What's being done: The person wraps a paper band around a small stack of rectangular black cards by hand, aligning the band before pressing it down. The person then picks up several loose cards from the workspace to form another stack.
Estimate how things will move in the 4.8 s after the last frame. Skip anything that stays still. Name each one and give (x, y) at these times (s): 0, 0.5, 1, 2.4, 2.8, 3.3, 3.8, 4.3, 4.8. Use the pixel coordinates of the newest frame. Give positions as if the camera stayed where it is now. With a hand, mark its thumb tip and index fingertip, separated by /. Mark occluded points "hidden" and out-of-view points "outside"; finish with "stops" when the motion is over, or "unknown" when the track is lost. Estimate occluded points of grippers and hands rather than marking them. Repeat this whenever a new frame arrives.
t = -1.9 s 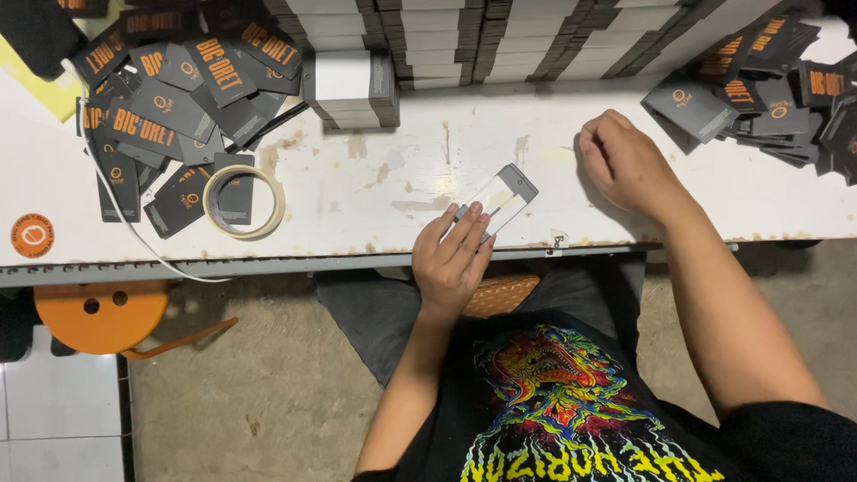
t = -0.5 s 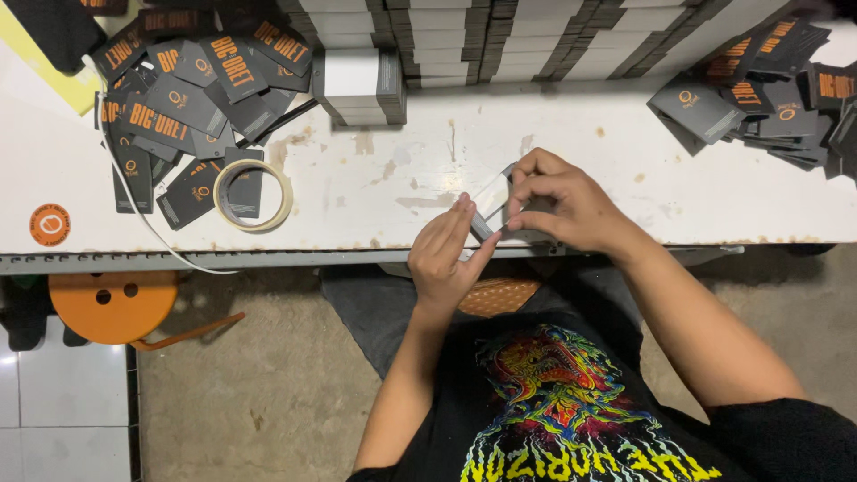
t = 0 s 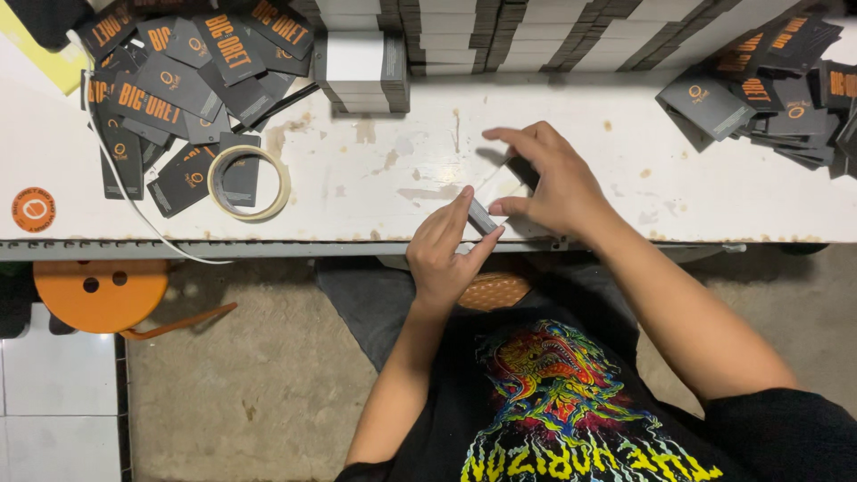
black card stack with white paper band: (498, 194) (504, 196) (507, 200) (513, 197) (538, 175) (550, 174) (561, 173) stops
left hand: (500, 225)/(470, 188) (503, 225)/(449, 175) (503, 230)/(485, 174) (499, 226)/(510, 174) (548, 198)/(531, 168) (552, 214)/(551, 190) (571, 195)/(558, 163) (569, 197)/(553, 168) (561, 198)/(552, 162)
right hand: (491, 211)/(490, 141) (490, 211)/(497, 152) (512, 210)/(518, 144) (520, 246)/(514, 155) (548, 191)/(552, 132) (493, 164)/(513, 125) outside (754, 65)/outside (623, 90)/(549, 88)

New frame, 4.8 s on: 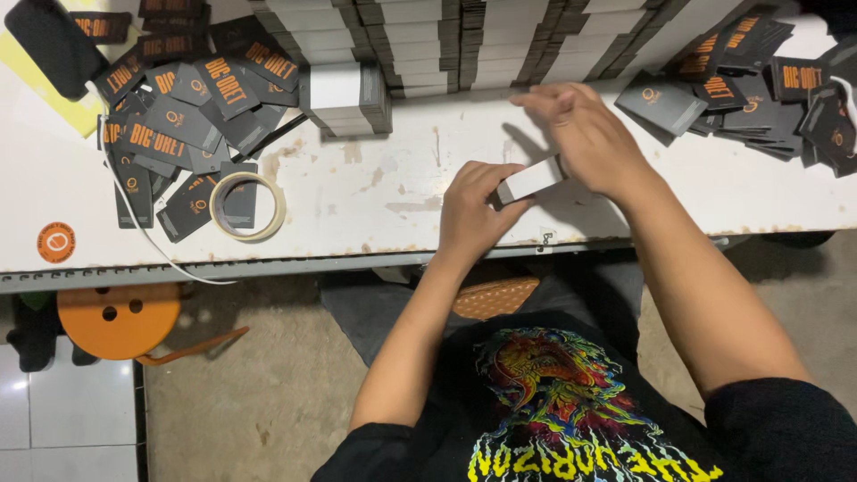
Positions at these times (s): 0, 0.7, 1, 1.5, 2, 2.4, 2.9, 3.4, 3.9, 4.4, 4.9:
black card stack with white paper band: (530, 181) (515, 186) (516, 186) (518, 186) (525, 180) (531, 175) (531, 176) (531, 176) (532, 176) (513, 191) (468, 172)
left hand: (535, 202)/(523, 168) (513, 203)/(505, 172) (498, 194)/(501, 189) (529, 204)/(518, 169) (523, 207)/(507, 209) (524, 195)/(516, 170) (508, 191)/(508, 180) (514, 196)/(512, 184) (535, 204)/(514, 172) (528, 206)/(517, 177) (526, 209)/(509, 185)
right hand: (562, 97)/(511, 101) (515, 104)/(465, 91) (467, 176)/(461, 131) (641, 101)/(544, 62) (474, 140)/(475, 98) (583, 82)/(536, 89) (471, 161)/(455, 112) (485, 149)/(458, 90) (549, 190)/(547, 146) (615, 164)/(536, 76) (476, 186)/(479, 164)

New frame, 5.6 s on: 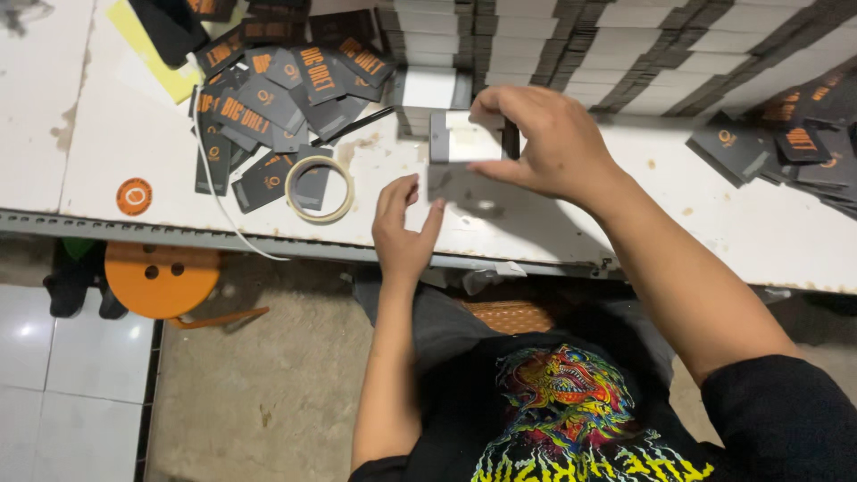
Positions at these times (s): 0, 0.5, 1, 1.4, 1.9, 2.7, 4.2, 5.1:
black card stack with white paper band: (471, 137) (454, 204) (436, 124) (415, 73) (422, 68) stops
handful of black cards: hidden hidden hidden hidden hidden hidden outside (821, 200)
left hand: (437, 201)/(419, 178) (451, 230)/(414, 171) (423, 208)/(401, 170) (436, 205)/(426, 183) (388, 82)/(375, 56) (386, 81)/(366, 55) (450, 190)/(446, 177) (464, 182)/(454, 173)
right hand: (470, 168)/(482, 120) (464, 153)/(450, 189) (429, 164)/(445, 122) (421, 84)/(421, 76) (448, 93)/(468, 62) (454, 99)/(478, 59) (818, 158)/outside (807, 236)/outside

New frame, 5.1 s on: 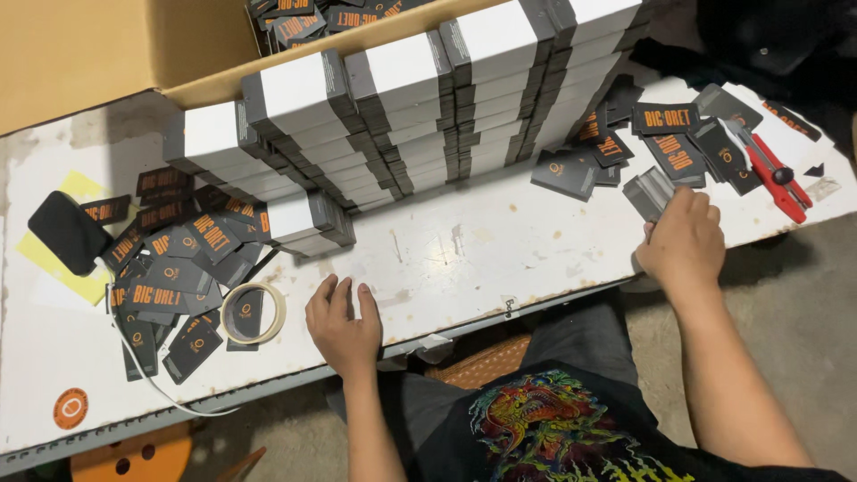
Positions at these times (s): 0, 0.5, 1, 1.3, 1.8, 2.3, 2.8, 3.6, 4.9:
handful of black cards: (651, 195) (493, 332) (483, 341) (497, 360) (486, 351) (471, 347) (461, 344) (460, 339) (478, 348)
small bunch of black cards: hidden hidden hidden hidden hidden (529, 308) (520, 339) (561, 280) (530, 318)
left hand: (360, 286)/(349, 282) (501, 339)/(508, 287) (494, 327)/(491, 311) (515, 354)/(508, 329) (490, 347)/(486, 328) (479, 356)/(467, 327) (463, 331)/(469, 323) (478, 333)/(479, 326) (510, 355)/(506, 327)
right hand: (652, 229)/(682, 198) (510, 360)/(481, 325) (517, 446)/(471, 309) (501, 396)/(467, 319) (491, 362)/(487, 313) (521, 289)/(503, 271) (509, 354)/(510, 344) (541, 293)/(538, 244) (511, 382)/(504, 270)

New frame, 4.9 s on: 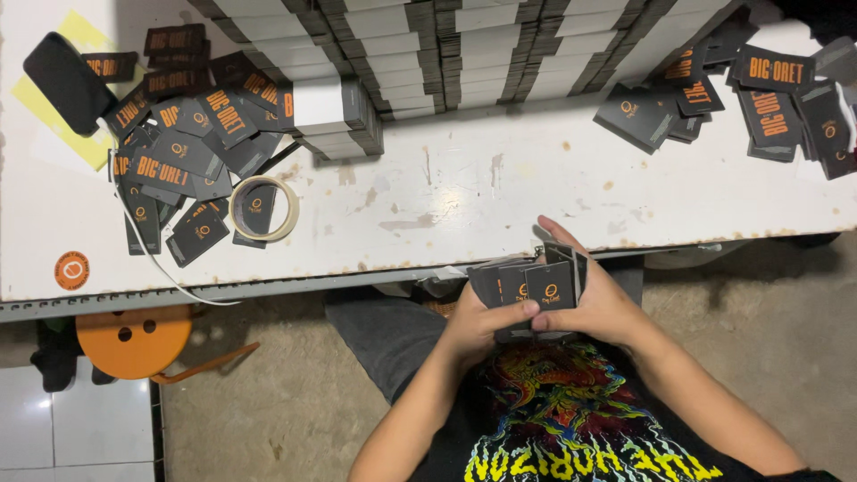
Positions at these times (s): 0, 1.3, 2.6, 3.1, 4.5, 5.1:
small bunch of black cards: (565, 272) (561, 334) (558, 329) (575, 273) (592, 259) (615, 270)
left hand: (538, 305)/(538, 277) (500, 267)/(505, 254) (512, 273)/(516, 267) (526, 283)/(531, 273) (525, 289)/(516, 262) (523, 289)/(509, 269)
right hand: (531, 333)/(546, 216) (534, 308)/(529, 310) (534, 318)/(524, 315) (546, 281)/(557, 226) (559, 277)/(572, 217) (561, 311)/(626, 232)

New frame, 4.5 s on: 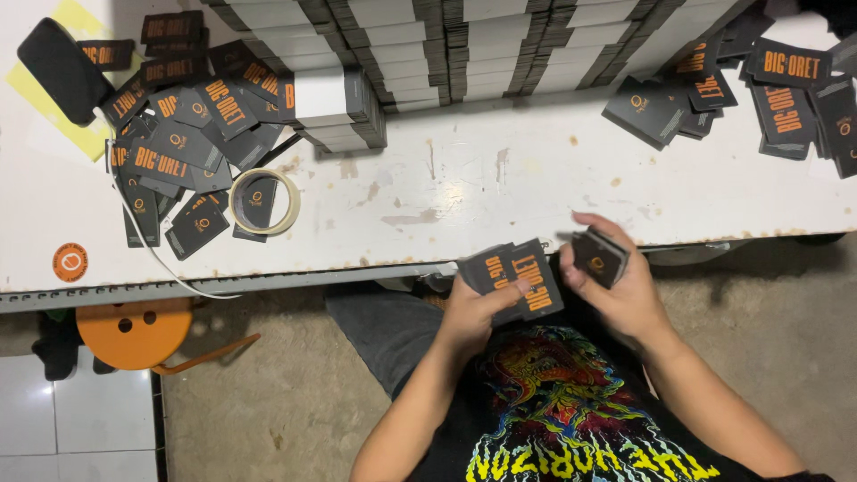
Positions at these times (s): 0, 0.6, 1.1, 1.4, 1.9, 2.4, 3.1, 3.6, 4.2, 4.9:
small bunch of black cards: (599, 257) (622, 269) (613, 249) (616, 288) (573, 281) (597, 271) (602, 272) (617, 258) (614, 259) (572, 268)
left hand: (529, 288)/(520, 260) (527, 287)/(513, 267) (524, 286)/(531, 261) (501, 259)/(540, 278) (544, 299)/(532, 279) (535, 292)/(525, 272) (506, 269)/(512, 265) (537, 290)/(538, 272) (525, 282)/(524, 261) (538, 288)/(537, 267)
right hand: (564, 275)/(578, 214) (565, 310)/(634, 230) (578, 259)/(607, 203) (570, 274)/(591, 262) (576, 332)/(567, 216) (573, 270)/(587, 233) (581, 269)/(579, 218) (595, 250)/(612, 201) (595, 254)/(609, 204) (536, 322)/(555, 223)

